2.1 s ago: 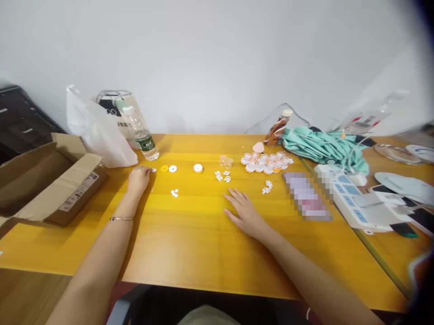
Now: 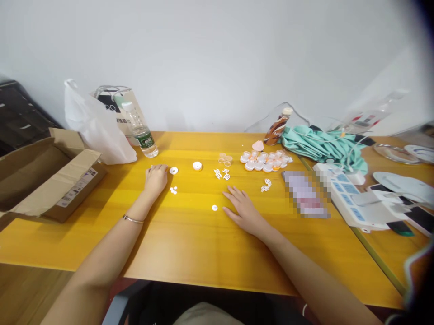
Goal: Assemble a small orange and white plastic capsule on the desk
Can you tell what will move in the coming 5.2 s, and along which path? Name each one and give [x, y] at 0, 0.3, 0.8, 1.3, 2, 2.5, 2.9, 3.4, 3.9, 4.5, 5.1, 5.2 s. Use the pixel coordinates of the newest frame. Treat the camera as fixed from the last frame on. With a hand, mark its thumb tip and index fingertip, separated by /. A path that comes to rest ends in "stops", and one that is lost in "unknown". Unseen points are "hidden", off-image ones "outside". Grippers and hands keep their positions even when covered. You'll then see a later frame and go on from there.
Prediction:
orange round plastic base: [167, 165] [168, 165] [216, 206] [216, 206] [214, 204] [214, 204] [214, 204] [211, 203] stops
left hand: [166, 171]/[168, 170] [168, 168]/[169, 169] [208, 208]/[214, 209] [210, 209]/[214, 210] [154, 175]/[154, 176] [152, 189]/[149, 188] [152, 184]/[150, 187] [207, 200]/[209, 202] [210, 203]/[213, 204] stops
right hand: [225, 208]/[222, 194] [225, 208]/[223, 194] [225, 208]/[223, 194] [217, 211]/[213, 200] [216, 209]/[212, 199] [216, 209]/[212, 200] [215, 209]/[212, 199] [211, 207]/[208, 198] [211, 207]/[208, 197] [212, 205]/[208, 195] [215, 203]/[211, 202] [215, 202]/[211, 203]

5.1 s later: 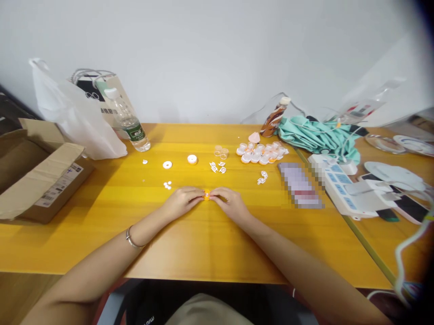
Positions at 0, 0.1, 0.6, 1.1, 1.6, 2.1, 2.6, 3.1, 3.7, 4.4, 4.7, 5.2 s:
left hand: [203, 199]/[208, 196] [203, 199]/[208, 196] [202, 199]/[210, 195] [202, 200]/[208, 196] [201, 200]/[208, 197] [200, 199]/[207, 193] [200, 199]/[208, 194] [201, 199]/[207, 195] [202, 202]/[208, 195] [166, 184]/[167, 183] [166, 183]/[167, 184] [175, 189]/[175, 186]
right hand: [211, 197]/[207, 196] [212, 196]/[207, 197] [213, 197]/[207, 198] [212, 198]/[206, 198] [212, 198]/[206, 198] [211, 199]/[205, 198] [211, 198]/[204, 197] [212, 198]/[203, 196] [211, 197]/[207, 195] [207, 199]/[205, 186] [207, 199]/[204, 190] [207, 200]/[205, 191]

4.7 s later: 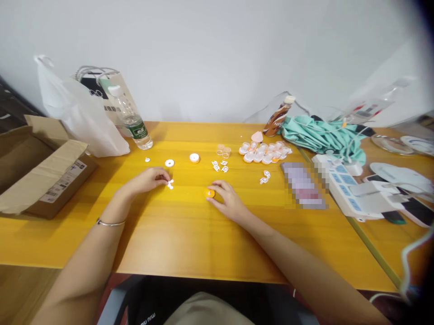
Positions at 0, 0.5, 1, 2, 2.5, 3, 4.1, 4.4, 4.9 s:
tiny white gear: [171, 187] [176, 186] hidden hidden [206, 197] stops
tiny white gear: hidden hidden hidden [169, 187] [169, 187] [168, 188] [214, 192] [213, 196] [212, 197]
left hand: [168, 181]/[169, 183] [177, 187]/[177, 185] [179, 183]/[178, 185] [204, 200]/[208, 200] [180, 180]/[183, 179] [172, 189]/[169, 189] [205, 197]/[208, 194] [204, 200]/[208, 198] [204, 201]/[207, 200]
right hand: [209, 198]/[206, 189] [209, 199]/[207, 190] [208, 202]/[207, 192] [207, 204]/[207, 193] [208, 203]/[207, 193] [207, 205]/[206, 189] [217, 195]/[212, 193] [215, 198]/[212, 199] [216, 200]/[212, 200]

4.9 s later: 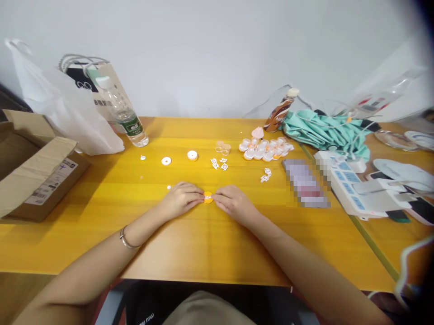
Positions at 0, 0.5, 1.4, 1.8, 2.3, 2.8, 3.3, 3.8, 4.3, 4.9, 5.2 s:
white round plastic cap: [192, 154] [192, 154] [192, 154] [192, 154] [192, 154] [192, 154] [199, 182] [204, 194] [207, 196] [208, 200] [209, 201]
left hand: [203, 201]/[206, 199] [202, 201]/[206, 199] [208, 200]/[212, 196] [207, 196]/[210, 197] [206, 192]/[209, 188] [195, 156]/[196, 152] [196, 182]/[201, 168] [200, 197]/[208, 185] [203, 201]/[211, 187] [207, 206]/[214, 191] [207, 208]/[217, 193]
right hand: [215, 200]/[211, 199] [216, 200]/[211, 201] [209, 204]/[208, 192] [209, 203]/[207, 194] [208, 202]/[207, 189] [209, 202]/[206, 187] [211, 203]/[208, 187] [211, 208]/[209, 191] [211, 208]/[209, 191] [210, 210]/[208, 192] [209, 210]/[208, 196]

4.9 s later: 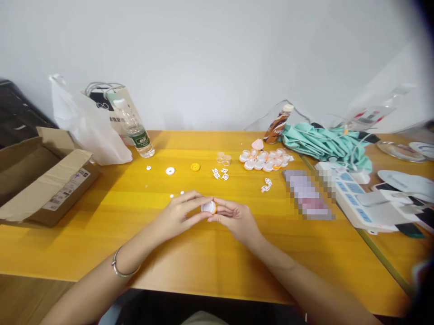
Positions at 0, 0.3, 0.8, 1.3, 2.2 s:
right hand: [210, 218]/[208, 201] [209, 218]/[209, 204] [207, 216]/[207, 204] [210, 210]/[207, 203] [261, 190]/[260, 190]

